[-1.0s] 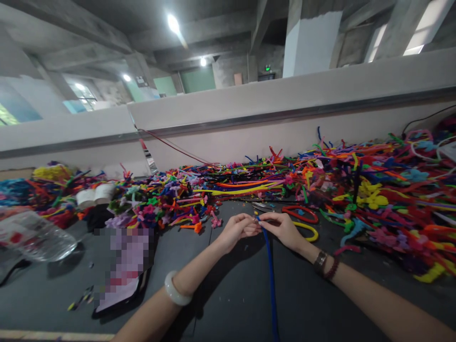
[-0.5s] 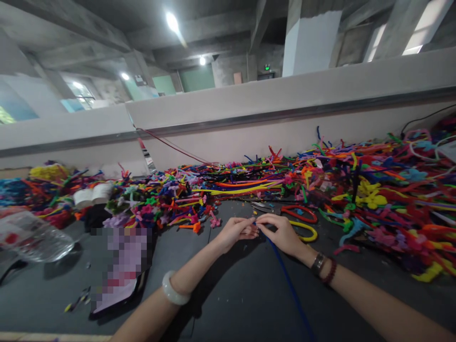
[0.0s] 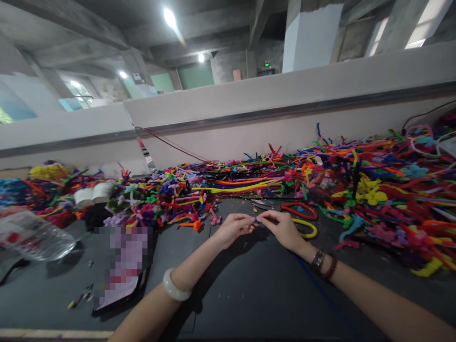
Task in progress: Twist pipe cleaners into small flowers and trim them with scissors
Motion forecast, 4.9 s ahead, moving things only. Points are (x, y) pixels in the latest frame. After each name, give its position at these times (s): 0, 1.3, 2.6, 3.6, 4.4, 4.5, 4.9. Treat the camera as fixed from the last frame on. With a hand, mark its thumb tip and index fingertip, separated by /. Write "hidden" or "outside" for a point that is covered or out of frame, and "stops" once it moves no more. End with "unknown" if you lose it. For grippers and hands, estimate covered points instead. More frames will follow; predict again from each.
blue pipe cleaner: (308, 274) (301, 266) (312, 269) (311, 264) (314, 263) stops

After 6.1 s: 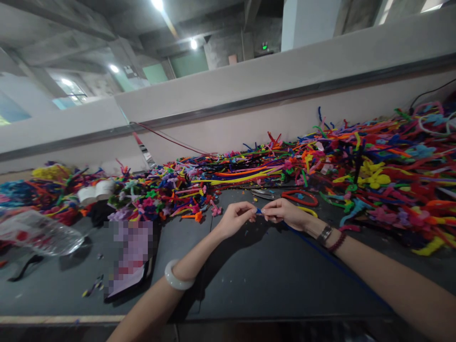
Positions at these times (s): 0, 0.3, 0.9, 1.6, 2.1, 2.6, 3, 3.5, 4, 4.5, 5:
blue pipe cleaner: (313, 246) (313, 246) (313, 245) (316, 247) (317, 247) (316, 245) (302, 239) (269, 183) (273, 192) (292, 184) (323, 229)
left hand: (258, 211)/(259, 215) (258, 212)/(258, 217) (259, 216)/(261, 211) (256, 217)/(261, 211) (255, 215)/(260, 213) (259, 212)/(260, 214) (255, 207)/(255, 212) (262, 223)/(260, 229) stops
right hand: (262, 212)/(263, 218) (261, 213)/(266, 218) (261, 213)/(266, 217) (262, 212)/(266, 217) (263, 212)/(265, 217) (261, 213)/(263, 217) (262, 210)/(261, 213) (262, 216)/(262, 218) (264, 217)/(263, 219) (267, 215)/(270, 224) (267, 217)/(268, 221)

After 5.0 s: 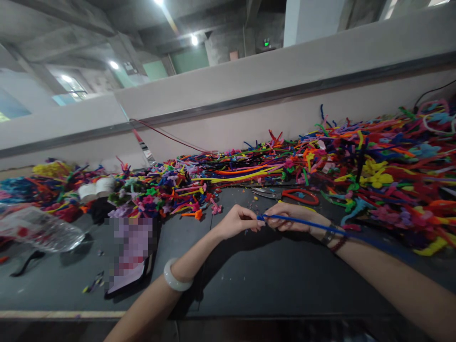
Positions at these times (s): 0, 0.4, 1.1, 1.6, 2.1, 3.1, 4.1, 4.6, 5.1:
blue pipe cleaner: (324, 228) (292, 239) (276, 267) (235, 250) (262, 219) (206, 238) (196, 244) (207, 234) (230, 235)
left hand: (263, 224)/(260, 229) (262, 219)/(262, 219) (263, 214)/(263, 218) (263, 212)/(263, 216) (260, 220)/(264, 225) (257, 221)/(259, 228) (258, 217)/(257, 227) (254, 219)/(257, 221) (260, 220)/(260, 228)
right hand: (268, 216)/(269, 220) (265, 212)/(262, 211) (262, 209)/(261, 208) (261, 207)/(262, 208) (264, 218)/(270, 226) (265, 222)/(266, 227) (261, 216)/(262, 220) (261, 212)/(265, 221) (263, 218)/(261, 222)

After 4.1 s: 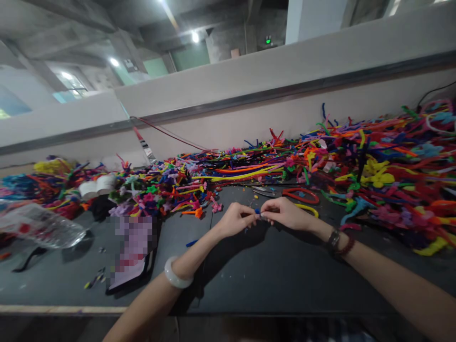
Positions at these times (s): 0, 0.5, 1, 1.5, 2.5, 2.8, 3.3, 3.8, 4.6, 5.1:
blue pipe cleaner: (196, 241) (207, 232) (230, 233) (235, 233) (280, 247) (295, 192) (303, 211) (271, 183) (303, 193) (306, 234)
left hand: (259, 216)/(257, 225) (254, 217)/(257, 220) (260, 219)/(260, 226) (262, 217)/(264, 218) (258, 208)/(259, 208) (258, 207)/(258, 205) (256, 202)/(258, 207) (260, 211)/(261, 215) (262, 211)/(261, 216) (261, 211)/(261, 212)
right hand: (262, 214)/(262, 218) (261, 211)/(266, 220) (263, 216)/(261, 220) (263, 206)/(263, 211) (260, 208)/(258, 201) (263, 203)/(261, 204) (262, 206)/(259, 204) (262, 207)/(264, 210) (270, 206)/(270, 211) (268, 206)/(268, 208)

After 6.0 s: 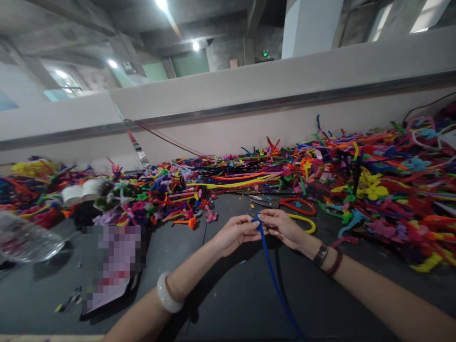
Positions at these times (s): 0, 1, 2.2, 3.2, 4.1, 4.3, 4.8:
blue pipe cleaner: (271, 271) (258, 226) (257, 229) (228, 243) (257, 262) (289, 230) (260, 201)
left hand: (258, 223)/(257, 223) (253, 228)/(259, 229) (254, 230)/(257, 233) (256, 227)/(255, 236) (251, 218)/(251, 216) (252, 219)/(252, 222) (254, 220)/(255, 223)
right hand: (258, 215)/(257, 217) (259, 222)/(263, 232) (260, 227)/(262, 233) (260, 224)/(259, 230) (257, 229)/(250, 228) (258, 220)/(253, 220) (257, 215)/(259, 222)

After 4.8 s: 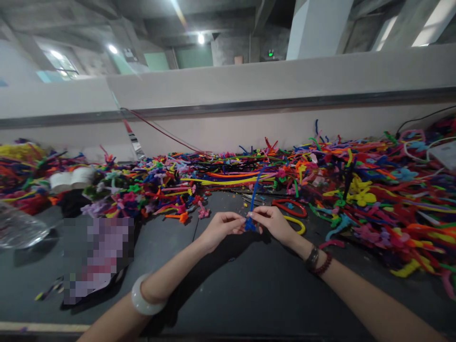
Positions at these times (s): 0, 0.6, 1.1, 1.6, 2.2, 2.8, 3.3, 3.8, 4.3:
blue pipe cleaner: (253, 201) (251, 204) (256, 207) (258, 203) (267, 207) (266, 213) (264, 208) (272, 211) (284, 232)
right hand: (249, 215)/(251, 221) (247, 224)/(249, 229) (248, 226)/(251, 232) (250, 220)/(250, 223) (249, 222)/(248, 222) (251, 223)/(251, 229) (250, 220)/(250, 222) (257, 216)/(258, 223) (256, 223)/(262, 227)

